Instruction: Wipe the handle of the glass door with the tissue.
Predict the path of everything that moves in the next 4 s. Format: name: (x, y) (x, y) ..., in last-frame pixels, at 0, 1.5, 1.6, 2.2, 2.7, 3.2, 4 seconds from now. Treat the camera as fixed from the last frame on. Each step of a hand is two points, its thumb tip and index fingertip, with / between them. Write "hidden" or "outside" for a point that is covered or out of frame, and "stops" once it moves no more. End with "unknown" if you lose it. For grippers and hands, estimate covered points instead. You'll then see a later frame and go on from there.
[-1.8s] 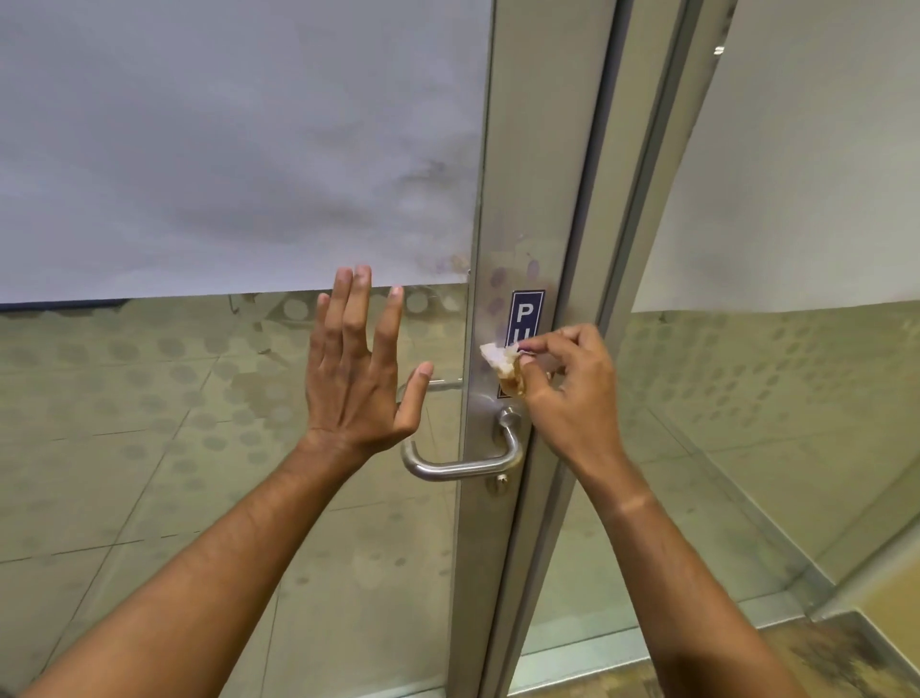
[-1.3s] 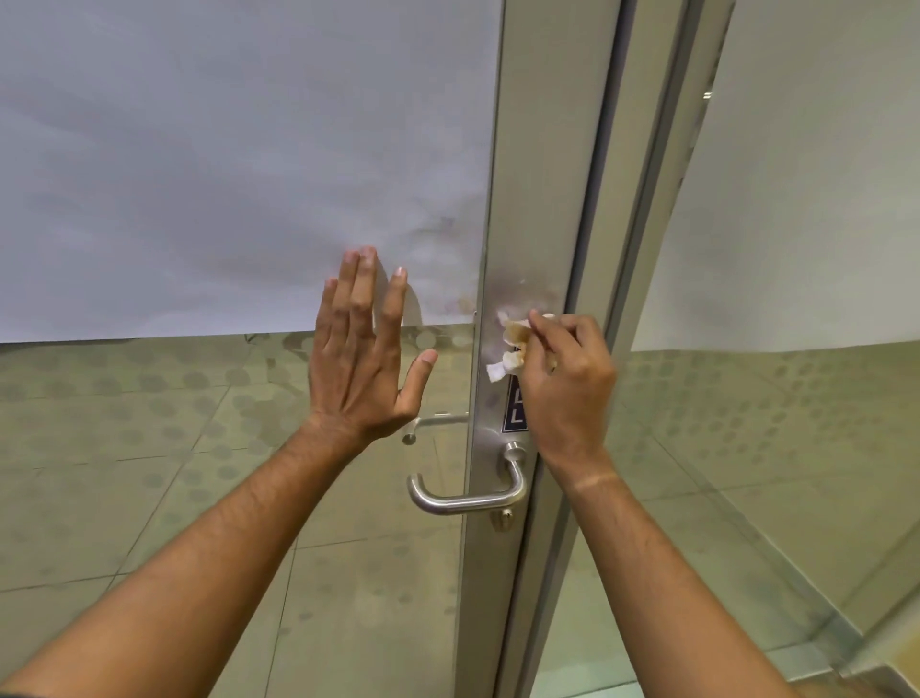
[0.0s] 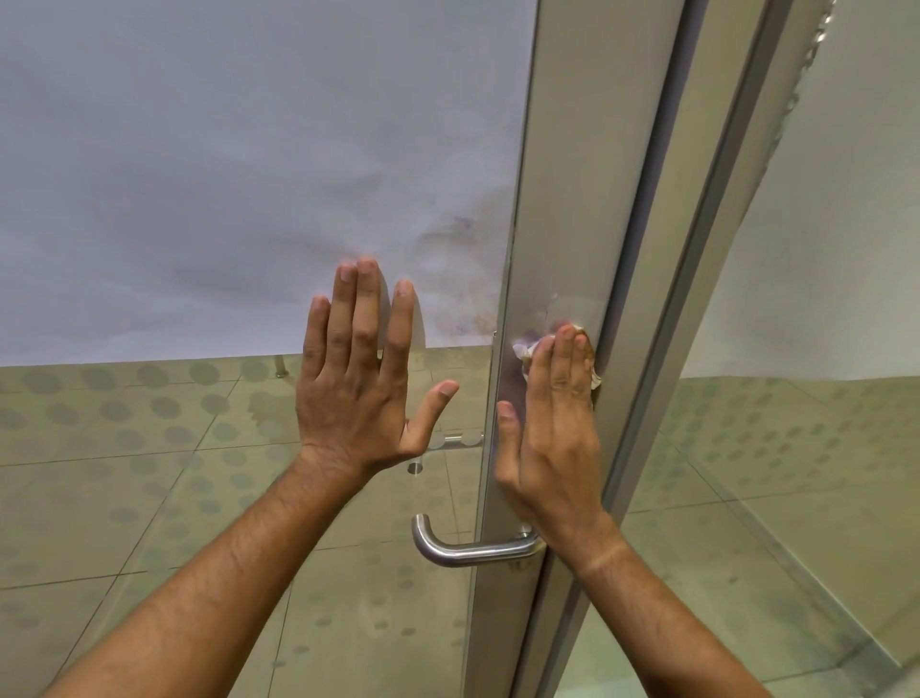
crumpled stained white tissue: (558, 350) (541, 351) (538, 366) (535, 363) (539, 356) (540, 421) (521, 440)
right hand: (513, 396)/(560, 336) (504, 398)/(526, 337) (525, 410)/(526, 352) (547, 401)/(529, 338) (540, 402)/(517, 328) (520, 458)/(514, 388) (492, 496)/(499, 418)

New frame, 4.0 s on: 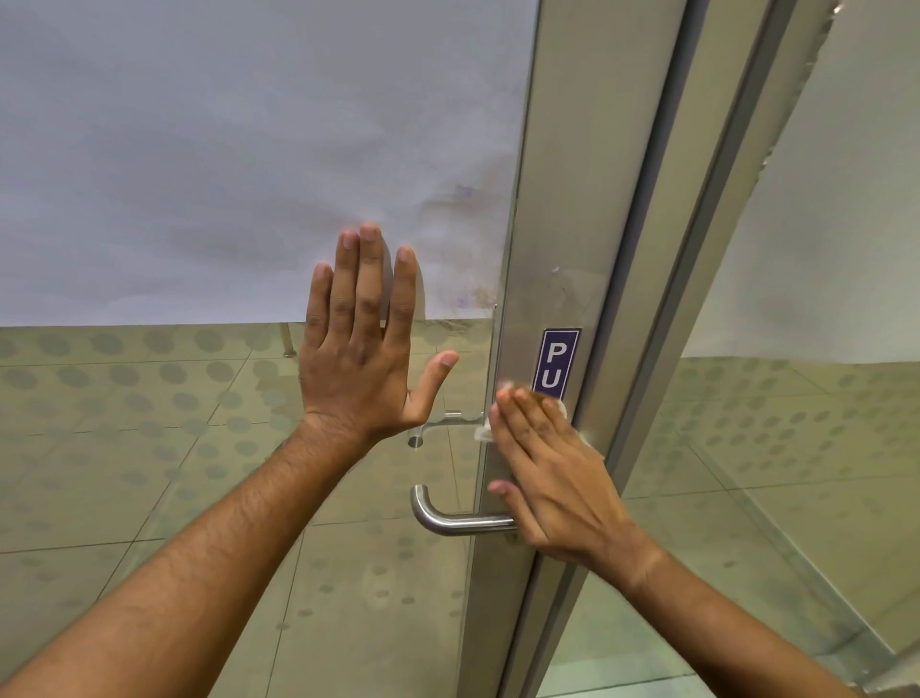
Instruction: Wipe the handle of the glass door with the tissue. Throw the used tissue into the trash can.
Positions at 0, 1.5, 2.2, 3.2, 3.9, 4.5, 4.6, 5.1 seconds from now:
crumpled stained white tissue: (520, 414) (528, 367) (551, 321) (528, 404) (533, 395) (541, 357) (534, 359) (383, 513)
left hand: (449, 335)/(395, 239) (448, 338)/(395, 240) (449, 338)/(397, 242) (448, 335)/(395, 238) (447, 334)/(391, 239) (448, 337)/(394, 240) (446, 341)/(393, 241) (320, 554)/(252, 452)
right hand: (489, 468)/(499, 392) (493, 417)/(524, 345) (503, 362)/(555, 298) (498, 462)/(507, 385) (514, 428)/(508, 361) (559, 421)/(555, 340) (558, 424)/(554, 344) (418, 531)/(384, 488)

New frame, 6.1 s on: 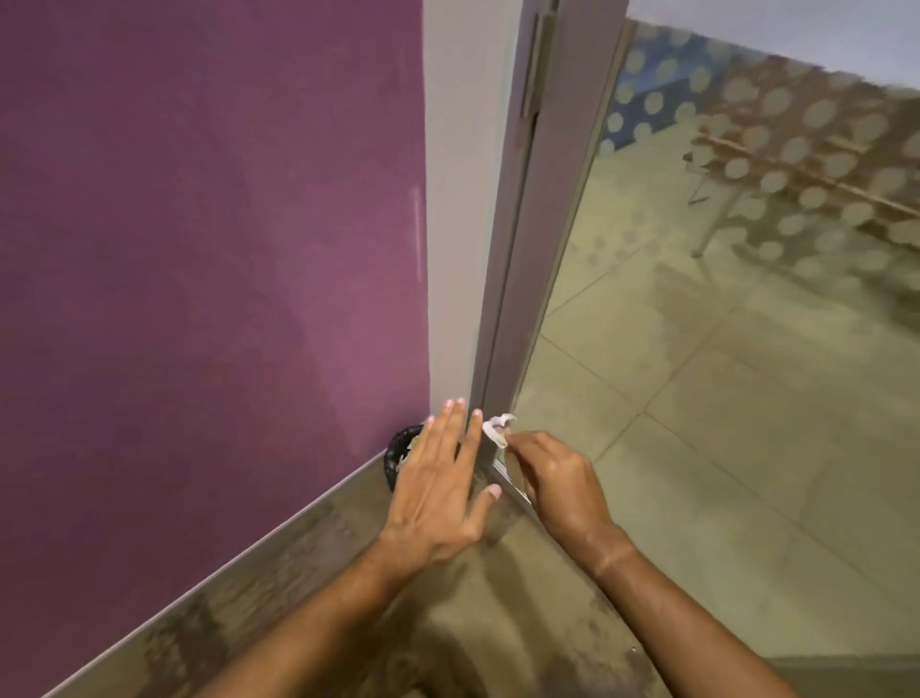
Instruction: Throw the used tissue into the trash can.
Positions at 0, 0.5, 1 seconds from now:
crumpled stained white tissue: (499, 433) (437, 391) (431, 396)
left hand: (496, 482)/(474, 407) (435, 434)/(412, 383) (412, 406)/(385, 373)
right hand: (519, 461)/(504, 436) (433, 417)/(430, 410) (439, 414)/(432, 395)

